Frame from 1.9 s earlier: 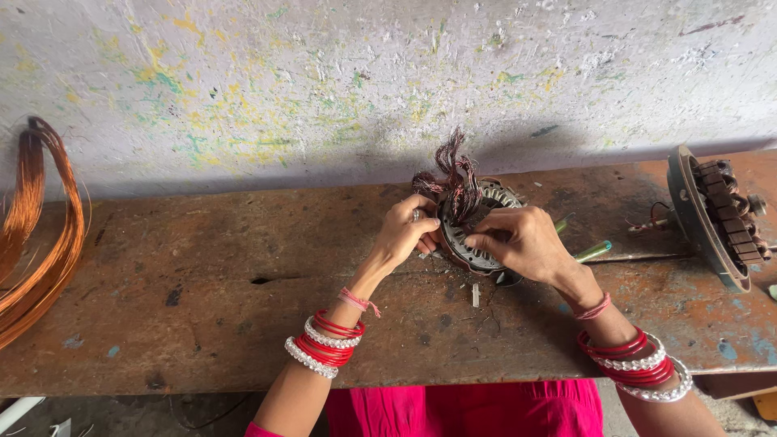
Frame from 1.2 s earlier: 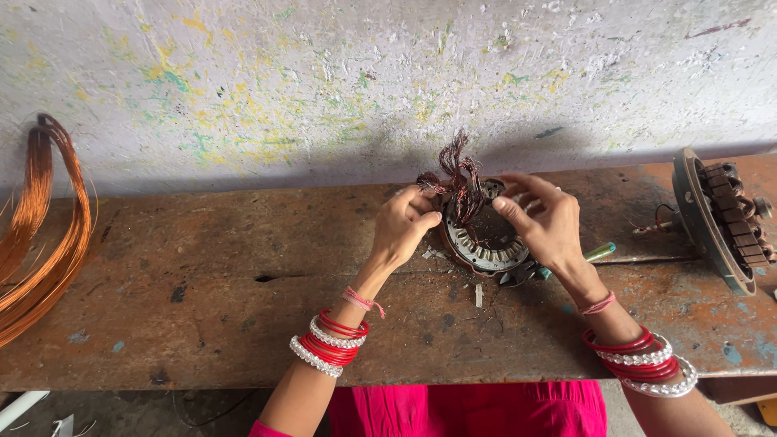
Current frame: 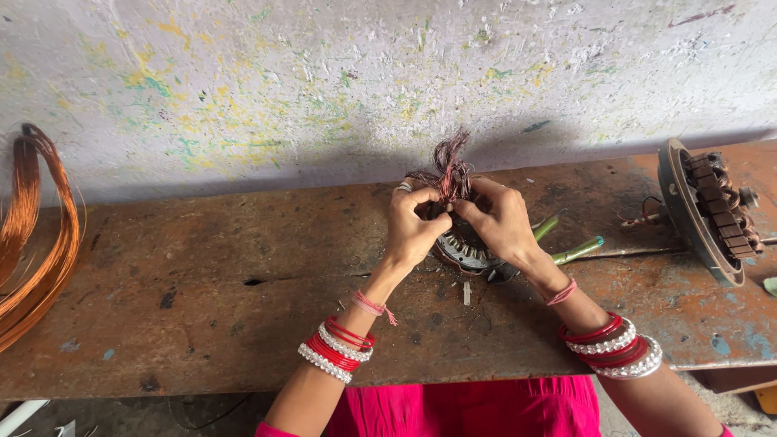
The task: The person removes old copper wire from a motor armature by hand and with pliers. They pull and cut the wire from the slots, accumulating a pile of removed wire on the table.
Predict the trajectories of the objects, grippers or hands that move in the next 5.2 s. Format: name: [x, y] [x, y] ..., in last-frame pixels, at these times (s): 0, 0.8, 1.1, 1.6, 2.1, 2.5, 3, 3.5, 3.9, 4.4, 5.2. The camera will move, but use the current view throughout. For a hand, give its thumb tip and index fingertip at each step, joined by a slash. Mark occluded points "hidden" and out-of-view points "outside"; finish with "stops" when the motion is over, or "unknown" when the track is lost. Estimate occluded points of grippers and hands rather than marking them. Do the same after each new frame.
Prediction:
slotted metal motor ring with old windings: [469, 231] [472, 233] [473, 232] [474, 228] [475, 228] [473, 232] [479, 228] [473, 228] [482, 215] [467, 205] [467, 205]
left hand: [444, 216]/[443, 207] [444, 214]/[440, 198] [434, 194]/[437, 199] [387, 181]/[383, 187] [435, 231]/[441, 193] [445, 221]/[447, 210] [433, 227]/[429, 183] [418, 225]/[426, 189] [428, 225]/[437, 176] [419, 188]/[416, 169] [484, 257]/[439, 243]
right hand: [458, 205]/[459, 192] [463, 205]/[462, 171] [456, 200]/[456, 186] [467, 197]/[467, 192] [468, 198]/[464, 183] [465, 207]/[464, 186] [515, 167]/[507, 172] [465, 203]/[465, 204] [503, 173]/[494, 179] [511, 168]/[496, 169] [513, 169]/[501, 167]

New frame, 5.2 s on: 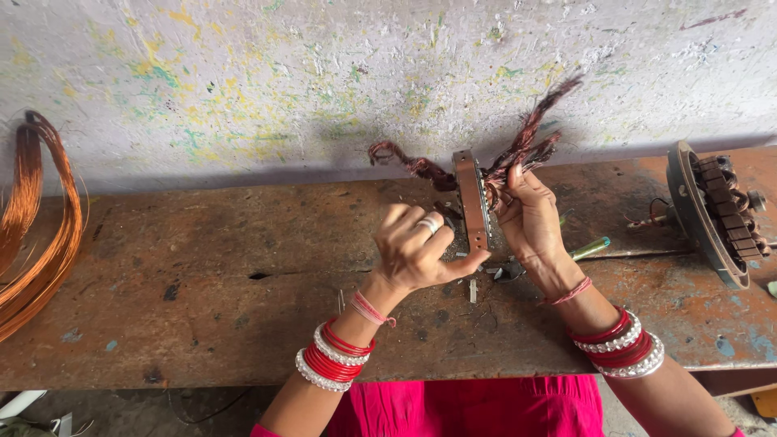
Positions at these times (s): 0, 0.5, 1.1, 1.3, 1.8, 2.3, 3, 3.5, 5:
slotted metal motor ring with old windings: [471, 204] [466, 185] [424, 202] [430, 201] [447, 210] [444, 210] [444, 203] [446, 193] [449, 196]
left hand: [488, 255]/[443, 241] [463, 217]/[465, 213] [383, 171]/[413, 189] [402, 174]/[429, 180] [429, 193]/[449, 203] [424, 194]/[447, 197] [423, 155]/[434, 182] [456, 196]/[443, 183] [443, 179]/[439, 183]
right hand: [518, 169]/[507, 166] [521, 164]/[503, 160] [522, 195]/[526, 206] [568, 177]/[577, 187] [453, 214]/[479, 196] [453, 210]/[472, 198] [453, 202]/[463, 192] [453, 204]/[466, 194] [465, 204]/[472, 202]

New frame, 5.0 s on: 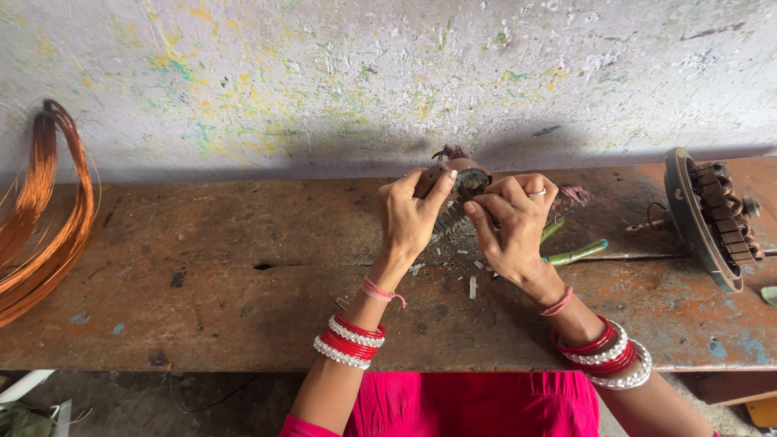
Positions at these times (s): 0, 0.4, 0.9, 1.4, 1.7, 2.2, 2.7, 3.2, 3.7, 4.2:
slotted metal motor ring with old windings: [452, 197] [433, 197] [430, 197] [429, 198] [427, 198] [424, 198] [454, 200] [444, 201] stops
left hand: [447, 179]/[442, 183] [415, 163]/[418, 184] [413, 166]/[416, 181] [424, 170]/[418, 176] [422, 167]/[417, 178] [417, 168]/[411, 185] [439, 176]/[439, 183] [445, 181]/[438, 177] [448, 187]/[428, 173] [442, 186]/[437, 195]
right hand: [467, 205]/[474, 203] [448, 232]/[456, 223] [486, 206]/[491, 187] [485, 203]/[481, 178] [474, 212]/[468, 196] [493, 198]/[494, 181] [522, 172]/[524, 159] [461, 217]/[486, 168] [476, 203]/[482, 186] [477, 200]/[475, 195]

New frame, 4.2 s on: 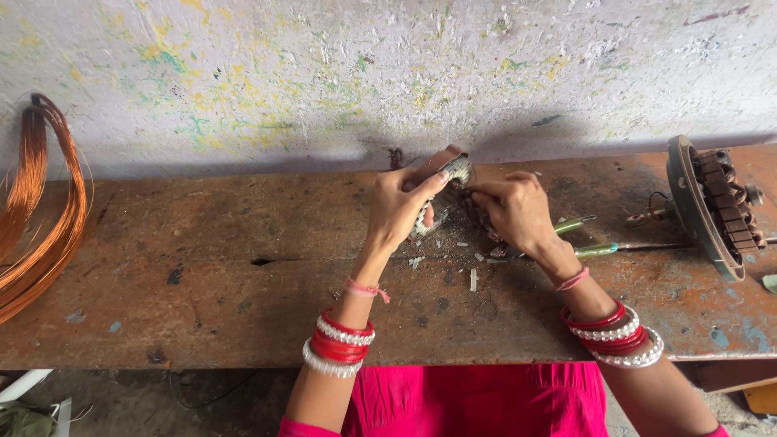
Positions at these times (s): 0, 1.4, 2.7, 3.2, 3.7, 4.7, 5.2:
right hand: [476, 192]/[474, 187] [465, 203]/[472, 197] [472, 216]/[493, 205] [485, 229]/[489, 194] [495, 203]/[493, 190] [481, 234]/[480, 206] [501, 204]/[507, 196]

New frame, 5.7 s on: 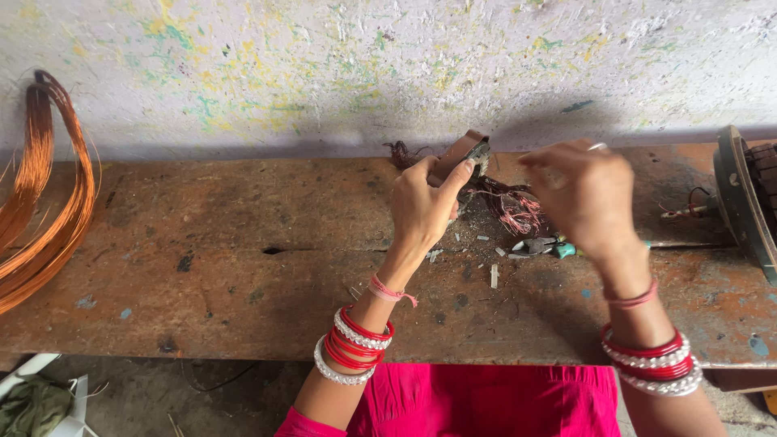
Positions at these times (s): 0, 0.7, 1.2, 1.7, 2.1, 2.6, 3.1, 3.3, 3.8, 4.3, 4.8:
slotted metal motor ring with old windings: [458, 172] [458, 175] [459, 171] [455, 172] [456, 174] [456, 175] [445, 177] [440, 176] [446, 178] stops
hank of dark old copper wire: hidden hidden hidden [520, 191] [597, 174] [622, 209] stops
hank of dark old copper wire: hidden hidden hidden hidden hidden hidden hidden hidden [529, 162] [532, 174] [596, 156]
left hand: [468, 164]/[456, 180] [466, 165]/[464, 175] [470, 163]/[460, 175] [463, 159]/[456, 171] [460, 162]/[453, 176] [460, 162]/[455, 175] [446, 153]/[447, 165] [434, 149]/[443, 156] [443, 153]/[445, 161] stops
right hand: [528, 177]/[528, 160] [490, 182]/[500, 180] [488, 190]/[486, 172] [500, 200]/[498, 173] [570, 173]/[575, 168] [502, 189]/[512, 178] [490, 205]/[499, 184] [490, 202]/[499, 178] [523, 161]/[524, 153] [506, 177]/[508, 156] [596, 154]/[592, 155]

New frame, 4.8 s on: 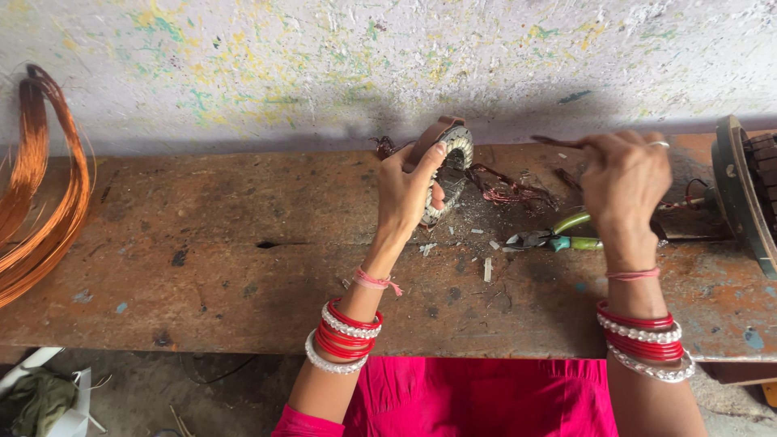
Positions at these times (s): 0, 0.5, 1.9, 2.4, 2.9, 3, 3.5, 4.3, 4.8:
hank of dark old copper wire: [595, 148] [628, 188] stops
left hand: [441, 145]/[443, 156] [443, 147]/[445, 160] [450, 151]/[449, 162] [429, 140]/[440, 145] [428, 140]/[438, 145] [429, 141]/[437, 152] [455, 149]/[450, 168] [464, 152]/[457, 167] [452, 147]/[448, 158]
right hand: [595, 145]/[591, 147] [515, 163]/[523, 161] [534, 148]/[531, 153] [500, 211]/[487, 168] [514, 167]/[514, 157] [525, 156]/[524, 150] [555, 147]/[558, 137] [493, 184]/[502, 180] [486, 182]/[491, 182]

